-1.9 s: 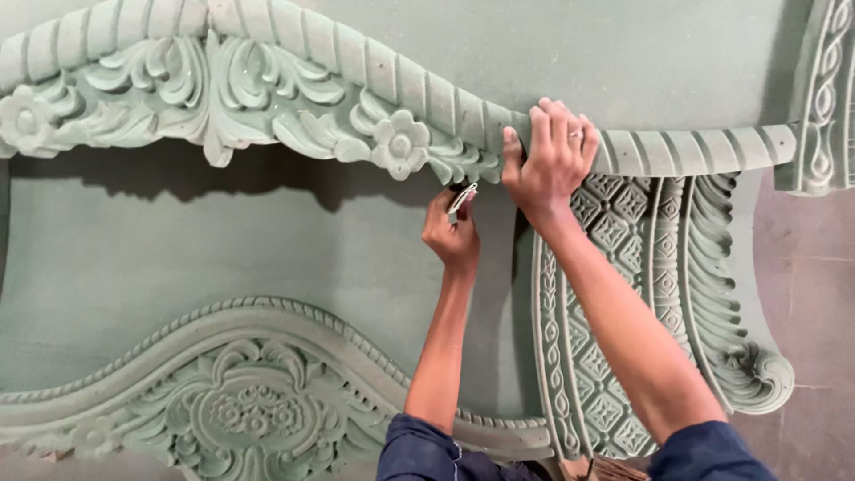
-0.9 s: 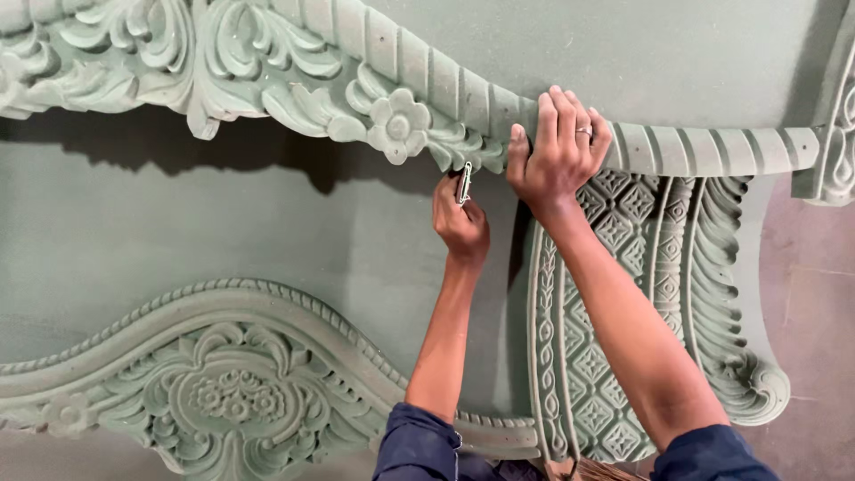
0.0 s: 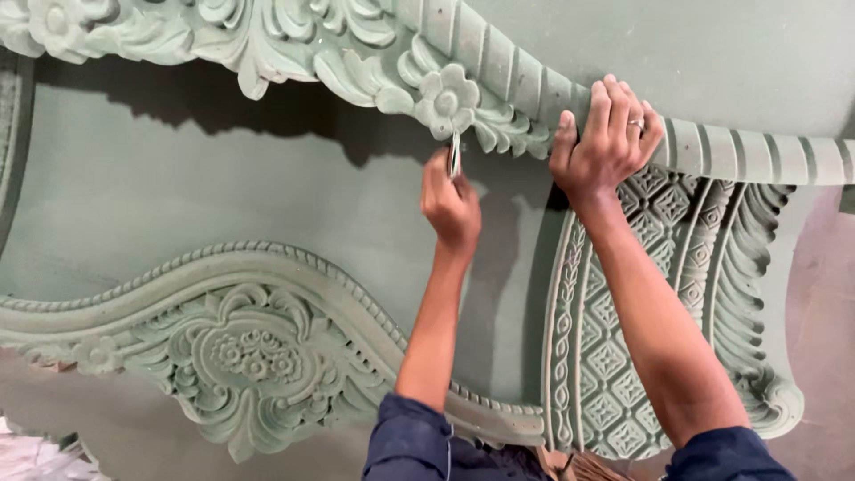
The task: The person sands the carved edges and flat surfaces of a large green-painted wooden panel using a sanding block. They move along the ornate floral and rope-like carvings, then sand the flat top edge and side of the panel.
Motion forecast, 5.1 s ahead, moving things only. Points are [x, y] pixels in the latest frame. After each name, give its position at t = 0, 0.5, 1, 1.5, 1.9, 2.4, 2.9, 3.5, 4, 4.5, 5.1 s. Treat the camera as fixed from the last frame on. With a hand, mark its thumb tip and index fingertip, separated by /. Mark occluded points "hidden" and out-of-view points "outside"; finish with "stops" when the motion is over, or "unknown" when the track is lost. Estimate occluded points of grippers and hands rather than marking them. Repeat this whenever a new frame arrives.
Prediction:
folded brown sandpaper: [454, 156] [410, 156] [420, 142] [430, 145] [406, 151] [398, 153] [373, 118] [373, 142] [393, 151] [381, 140] [386, 127]
left hand: [451, 175]/[447, 160] [410, 158]/[403, 147] [420, 142]/[416, 128] [424, 150]/[425, 131] [407, 149]/[393, 130] [397, 150]/[393, 137] [378, 117]/[365, 108] [369, 141]/[364, 127] [391, 153]/[385, 131] [379, 138]/[369, 123] [384, 139]/[370, 123]
right hand: [565, 109]/[596, 82] [566, 110]/[591, 82] [568, 110]/[591, 80] [567, 110]/[592, 79] [561, 103]/[586, 73] [559, 110]/[584, 85] [560, 106]/[589, 81] [571, 87]/[590, 78] [401, 69]/[401, 41] [399, 66]/[399, 43] [394, 69]/[399, 44]

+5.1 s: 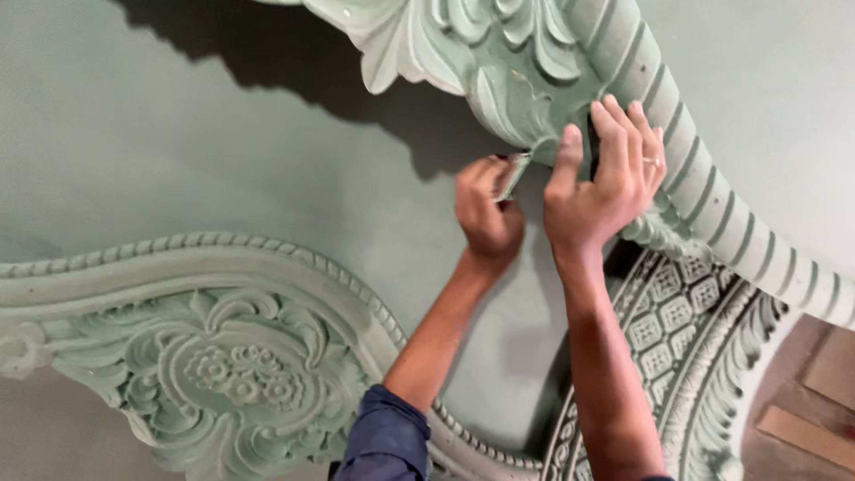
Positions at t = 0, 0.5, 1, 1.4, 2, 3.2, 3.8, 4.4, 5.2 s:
folded brown sandpaper: [512, 176] [533, 178] [505, 190] [495, 164] [529, 165] [543, 176] [534, 166] [536, 168] [471, 226]
left hand: [498, 186]/[499, 170] [535, 172]/[529, 161] [509, 198]/[497, 191] [515, 157]/[498, 161] [544, 169]/[527, 145] [559, 178]/[546, 183] [560, 170]/[538, 150] [564, 168]/[540, 169] [478, 234]/[464, 247]
right hand: [572, 130]/[594, 106] [570, 143]/[582, 119] [572, 149]/[581, 131] [580, 138]/[588, 123] [616, 130]/[601, 133] [603, 139]/[596, 138] [601, 138]/[595, 136] [601, 145]/[594, 140] [612, 141]/[604, 141]

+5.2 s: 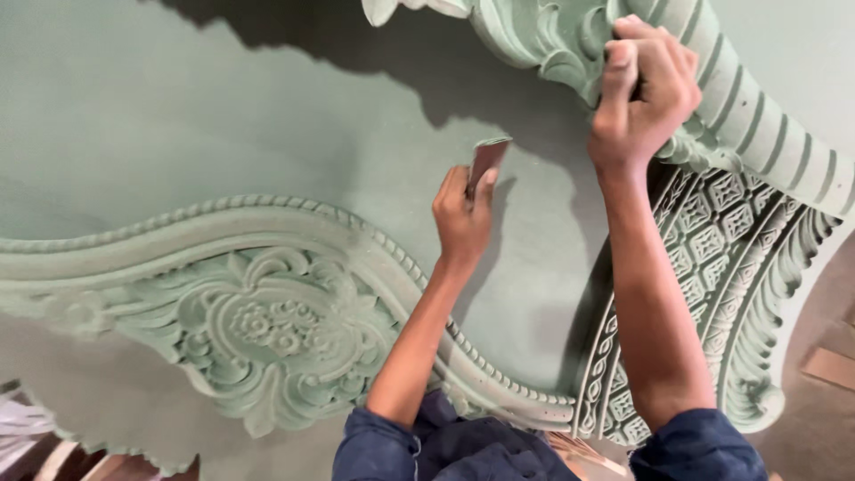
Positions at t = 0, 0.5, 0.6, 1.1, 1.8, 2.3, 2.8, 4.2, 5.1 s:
folded brown sandpaper: [486, 162] [462, 282] [475, 288] [540, 177] [537, 93] hidden hidden [546, 153] [548, 89]
left hand: [494, 169]/[482, 184] [460, 313]/[462, 281] [471, 340]/[474, 307] [551, 76]/[574, 30] [553, 41]/[605, 27] [540, 38]/[589, 25] [560, 25]/outside [560, 27]/outside [557, 35]/outside
right hand: [624, 38]/[616, 46] [465, 298]/[455, 267] [475, 293]/[465, 262] [530, 193]/[556, 169] [550, 78]/[552, 56] [557, 64]/[534, 68] [565, 63]/[530, 64] [536, 133]/[568, 125] [532, 83]/[533, 65]

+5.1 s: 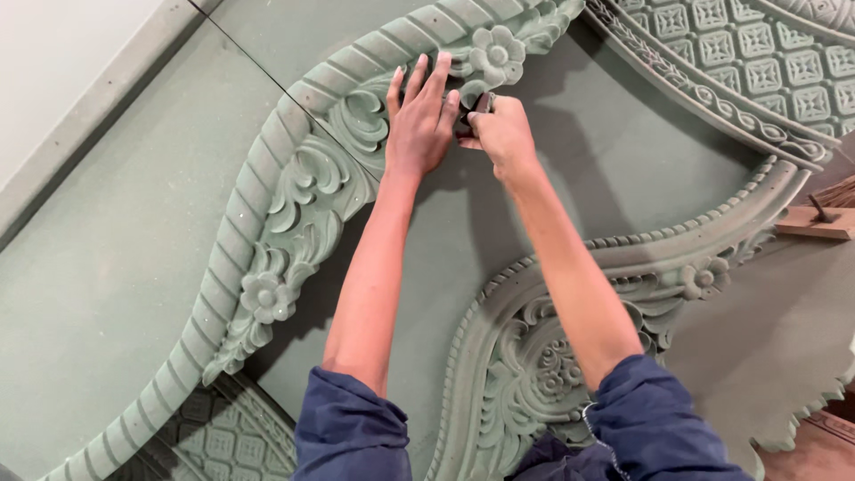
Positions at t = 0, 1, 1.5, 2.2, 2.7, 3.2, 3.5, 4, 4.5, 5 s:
folded brown sandpaper: [480, 107] [493, 101] [477, 125] [464, 125] [476, 123] hidden hidden hidden [501, 100] [531, 82]
right hand: [472, 116]/[461, 112] [484, 106]/[472, 98] [478, 116]/[470, 113] [460, 108]/[455, 95] [470, 92]/[466, 87] [473, 35]/[469, 33] [480, 56]/[485, 44] [480, 53]/[481, 45] [491, 53]/[493, 54] [534, 89]/[518, 90]

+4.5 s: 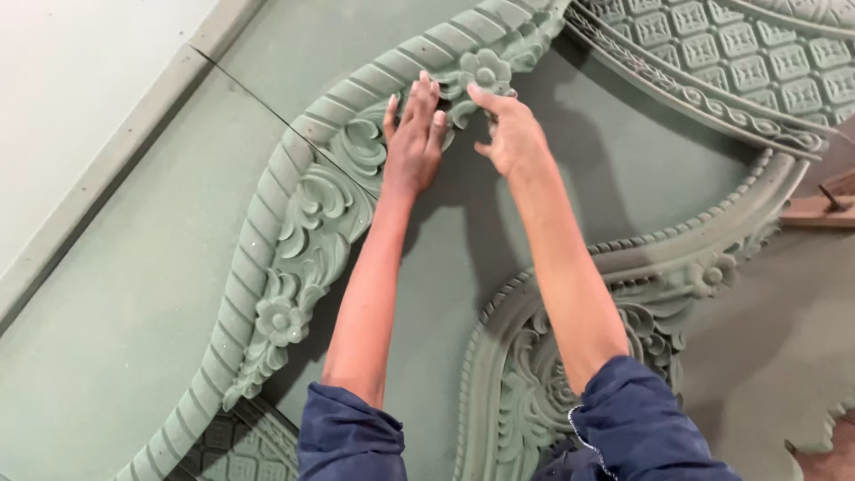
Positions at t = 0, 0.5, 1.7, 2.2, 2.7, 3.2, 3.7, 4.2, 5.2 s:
folded brown sandpaper: [490, 118] [517, 98] [521, 90] [517, 94] [502, 116] [494, 138] [500, 118] [492, 126] [492, 113]
left hand: [435, 108]/[426, 71] [442, 115]/[430, 81] [446, 116]/[432, 81] [450, 114]/[434, 78] [450, 112]/[432, 78] [448, 106]/[431, 71] [452, 115]/[434, 80] [450, 110]/[431, 75] [444, 107]/[433, 80]
right hand: [475, 75]/[479, 76] [521, 105]/[506, 107] [519, 85]/[521, 93] [519, 90]/[522, 95] [499, 114]/[513, 126] [491, 129]/[496, 130] [498, 113]/[504, 121] [493, 124]/[492, 128] [485, 116]/[477, 108]

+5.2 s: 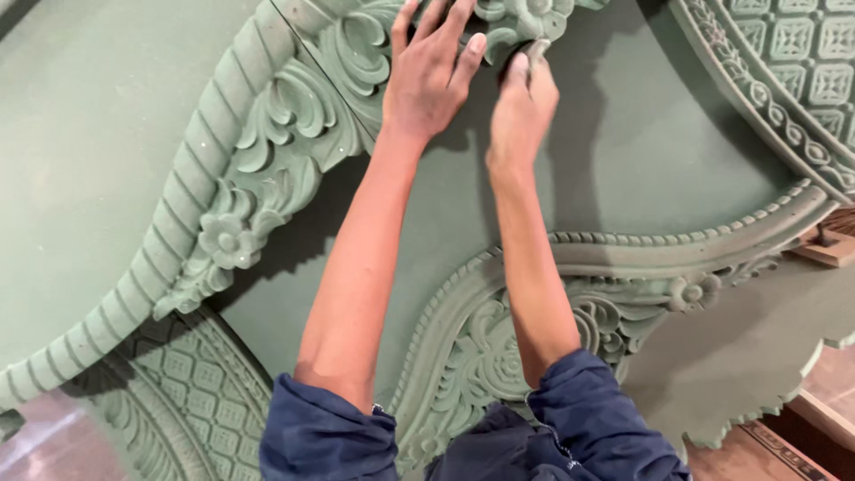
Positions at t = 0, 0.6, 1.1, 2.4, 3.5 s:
folded brown sandpaper: [530, 56] [502, 78] [508, 72] [455, 99] [467, 101]
left hand: [475, 34]/outside [468, 32]/[471, 5] [470, 36]/[470, 14] unknown
right hand: [521, 58]/[514, 44] outside/[505, 20] [492, 67]/[482, 70] [491, 43]/[457, 41] [454, 97]/[468, 71]

